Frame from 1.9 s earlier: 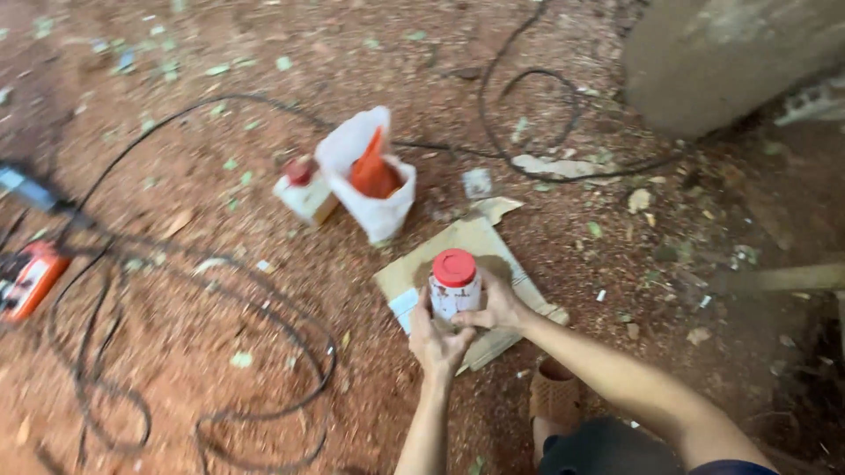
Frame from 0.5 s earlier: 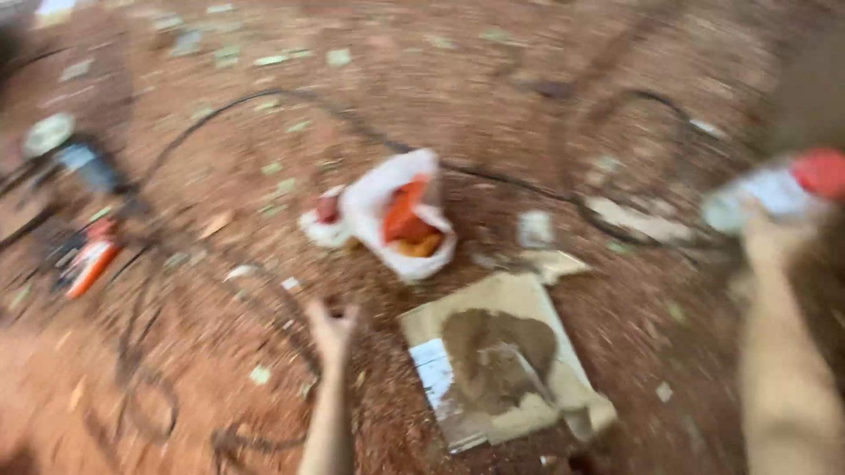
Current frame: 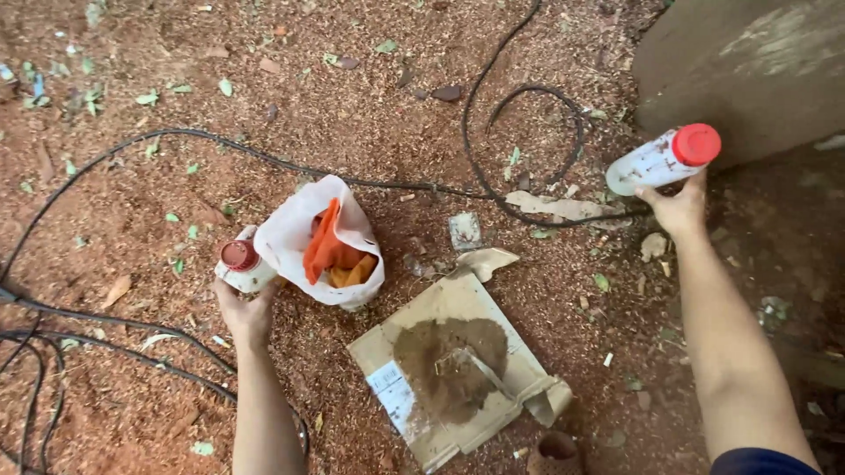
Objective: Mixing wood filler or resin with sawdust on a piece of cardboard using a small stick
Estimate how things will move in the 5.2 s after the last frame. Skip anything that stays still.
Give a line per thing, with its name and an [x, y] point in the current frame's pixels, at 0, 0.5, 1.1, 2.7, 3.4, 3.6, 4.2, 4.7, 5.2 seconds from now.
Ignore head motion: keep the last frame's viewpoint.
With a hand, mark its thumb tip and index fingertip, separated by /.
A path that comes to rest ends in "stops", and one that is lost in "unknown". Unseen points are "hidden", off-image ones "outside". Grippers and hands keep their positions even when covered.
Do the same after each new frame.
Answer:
tall round bottle with red lid: [661, 161] [591, 183] stops
rectangular plastic bottle with green label: [247, 268] [241, 325] [334, 390] outside outside outside outside [358, 429] [360, 413]
dark red screw cap: [238, 255] [223, 303] hidden hidden hidden hidden [451, 453] [427, 462] [427, 460]
left hand: [282, 277]/[236, 267] [255, 345]/[203, 336] [324, 461]/[274, 474] outside outside outside outside [355, 407]/[355, 407] [363, 372]/[364, 387]
right hand: [642, 193]/[689, 156] [608, 230]/[631, 213] [278, 392]/[319, 355] unknown

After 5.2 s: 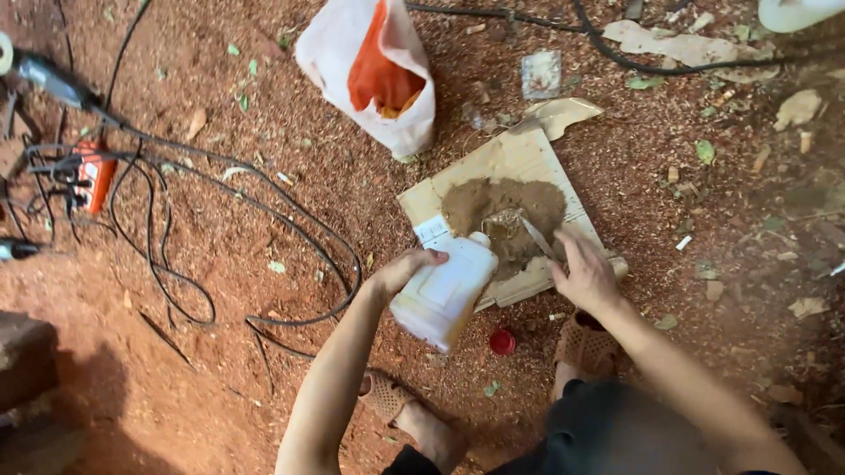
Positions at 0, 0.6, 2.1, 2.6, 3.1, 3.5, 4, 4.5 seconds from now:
rectangular plastic bottle with green label: [445, 292] [439, 282] [439, 279] [436, 270] [441, 279] [443, 273] [451, 258] [458, 257]
small flat mixing stick: [536, 237] [540, 222] [534, 230] [535, 233] [539, 239] [540, 236] [529, 237] [513, 237]
left hand: [448, 258]/[448, 271] [441, 244]/[447, 261] [445, 251]/[443, 261] [446, 245]/[445, 258] [458, 261]/[451, 257] [450, 277]/[444, 239] [459, 275]/[445, 231] [461, 276]/[444, 232]
right hand: [546, 260]/[550, 235] [551, 240]/[561, 232] [545, 244]/[547, 239] [550, 245]/[549, 241] [555, 251]/[552, 248] [554, 252]/[553, 243] [542, 258]/[539, 249] [525, 258]/[522, 253]

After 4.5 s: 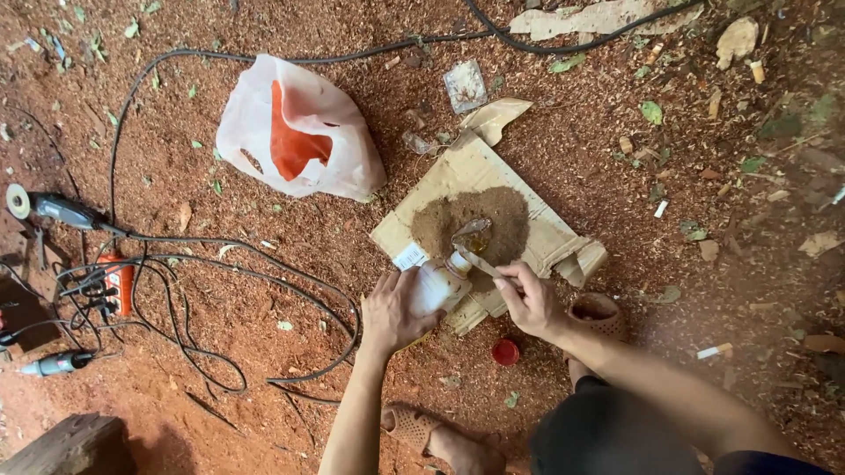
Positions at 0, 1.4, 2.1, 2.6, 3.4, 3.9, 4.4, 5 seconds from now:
rectangular plastic bottle with green label: [434, 293] [393, 331] [398, 329] [394, 330] [400, 342] [399, 342] [401, 389] [366, 331]
dark red screw cap: [504, 351] [504, 351] [516, 360] [420, 330] [429, 305] [404, 370] outside [342, 350]
small flat mixing stick: [481, 264] [516, 247] stops
left hand: [439, 311]/[417, 270] [407, 346]/[365, 343] [408, 348]/[370, 346] [411, 343]/[369, 345] [428, 355]/[386, 339] [424, 344]/[385, 324] [347, 382]/[327, 367] [397, 327]/[335, 312]
right hand: [500, 279]/[497, 275] [521, 353]/[493, 323] [524, 369]/[506, 344] [444, 333]/[417, 312] [452, 286]/[420, 294] unknown

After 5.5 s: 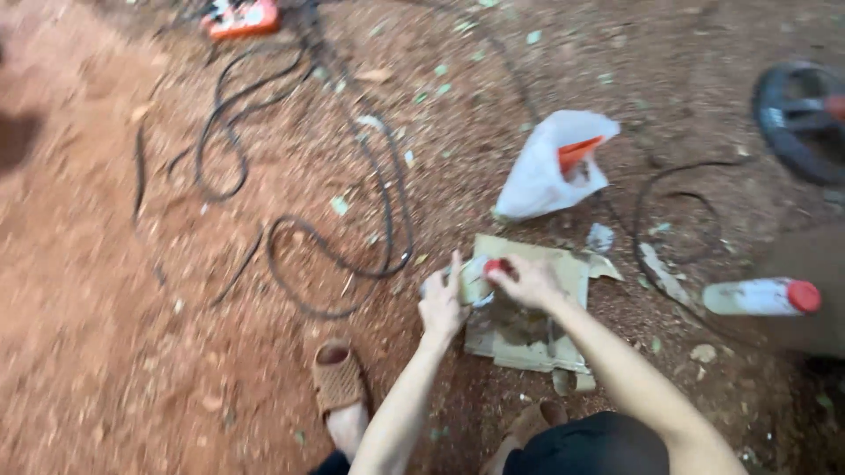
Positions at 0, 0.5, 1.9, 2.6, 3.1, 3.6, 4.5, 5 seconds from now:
rectangular plastic bottle with green label: [465, 282] [472, 273] [722, 241] [729, 285] stops
dark red screw cap: [496, 269] [506, 262] [794, 248] [777, 286] stops
orange pouch of pigment powder: [577, 154] [577, 154] [577, 154] [573, 154] [680, 125] [630, 295] [583, 382] [576, 377]
left hand: [468, 309]/[456, 255] [473, 303]/[451, 253] [514, 171]/[514, 171] [424, 306]/[432, 300] [478, 285]/[467, 281] [600, 337]/[583, 260] [589, 420]/[581, 396] [594, 403]/[580, 392]
right hand: [492, 272]/[503, 263] [491, 267]/[508, 274] [734, 227]/[751, 229] [597, 135]/[593, 137] [719, 110]/[725, 112] [665, 286]/[672, 297] [577, 349]/[583, 342] [573, 339]/[573, 337]

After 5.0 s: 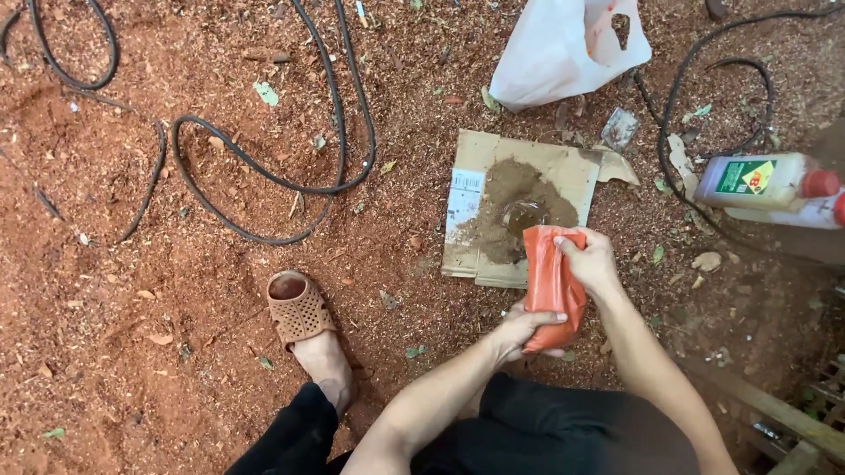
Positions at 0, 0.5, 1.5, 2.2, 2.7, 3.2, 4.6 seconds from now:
right hand: [554, 244]/[555, 242] [557, 245]/[556, 242] [538, 242]/[537, 234] [541, 243]/[538, 232] [539, 244]/[536, 233] [540, 241]/[540, 235] [552, 249]/[555, 244]

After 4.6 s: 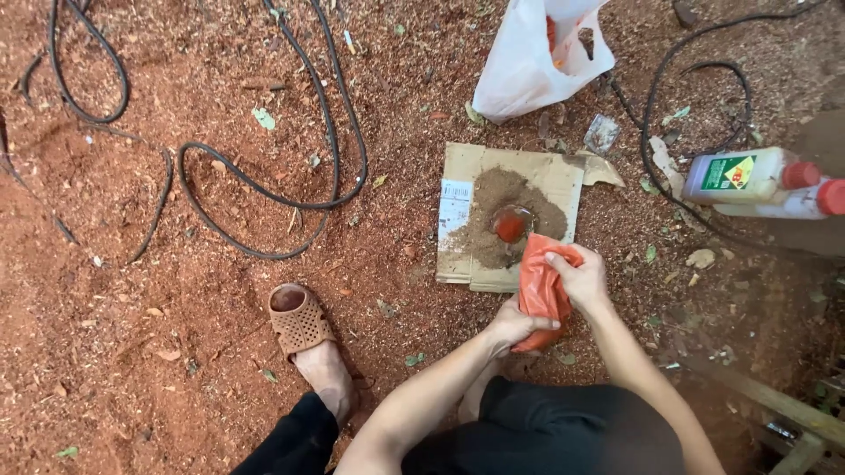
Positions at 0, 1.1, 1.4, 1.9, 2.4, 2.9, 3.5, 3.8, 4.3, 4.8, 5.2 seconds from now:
small flat mixing stick: hidden [527, 228] [527, 228] [527, 228] [527, 228] [527, 228] [527, 228] [527, 228] [524, 207] stops
orange pouch of pigment powder: [544, 292] [430, 117] [413, 109] [489, 45] outside outside outside outside stops
white plastic carrier bag: [541, 55] [541, 55] [541, 55] [541, 55] [578, 29] [563, 18] [549, 6] [545, 10] [537, 15] stops
left hand: [561, 323]/[540, 300] [425, 164]/[376, 101] [385, 155]/[337, 125] [383, 84]/[376, 81] [555, 22]/[529, 41] [541, 28]/[527, 30] [539, 5]/[539, 8] [502, 29]/[501, 35] [430, 219]/[423, 217] [446, 231]/[439, 233] [437, 232]/[435, 238]
right hand: [545, 257]/[547, 253] [450, 123]/[454, 114] [439, 105]/[436, 97] outside outside outside outside [605, 25]/[616, 5] [521, 227]/[528, 226] [528, 208]/[529, 211] [529, 212]/[529, 211]

